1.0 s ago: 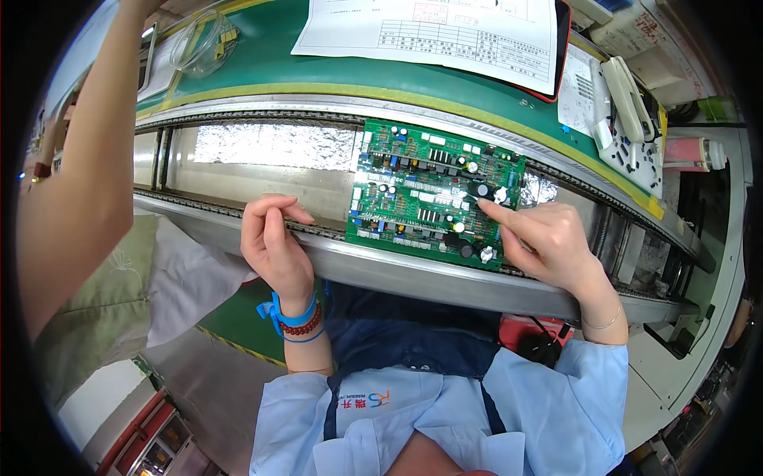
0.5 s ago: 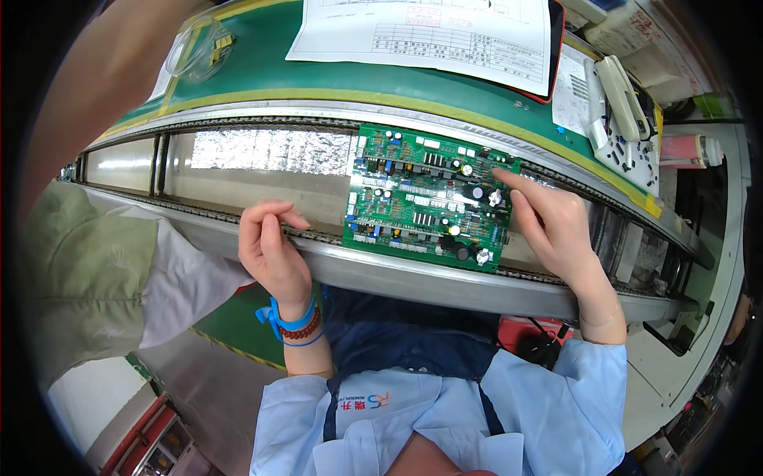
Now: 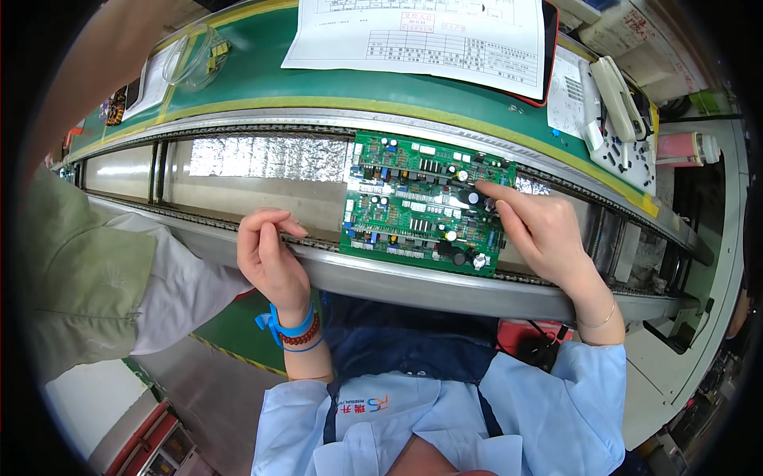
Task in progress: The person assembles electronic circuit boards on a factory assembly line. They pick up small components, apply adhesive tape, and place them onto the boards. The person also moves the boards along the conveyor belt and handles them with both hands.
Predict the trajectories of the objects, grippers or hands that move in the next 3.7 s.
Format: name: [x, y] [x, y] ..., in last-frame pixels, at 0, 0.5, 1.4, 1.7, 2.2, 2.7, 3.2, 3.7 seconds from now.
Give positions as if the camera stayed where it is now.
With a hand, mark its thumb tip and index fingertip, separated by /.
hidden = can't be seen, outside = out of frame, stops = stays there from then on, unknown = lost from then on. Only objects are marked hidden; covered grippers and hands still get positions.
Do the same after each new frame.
left hand: [264, 224]/[280, 213] [262, 226]/[279, 214] [364, 215]/[374, 180] [363, 215]/[373, 185] [366, 212]/[372, 185] [367, 205]/[378, 179] [379, 195]/[384, 169] [377, 197]/[379, 168]

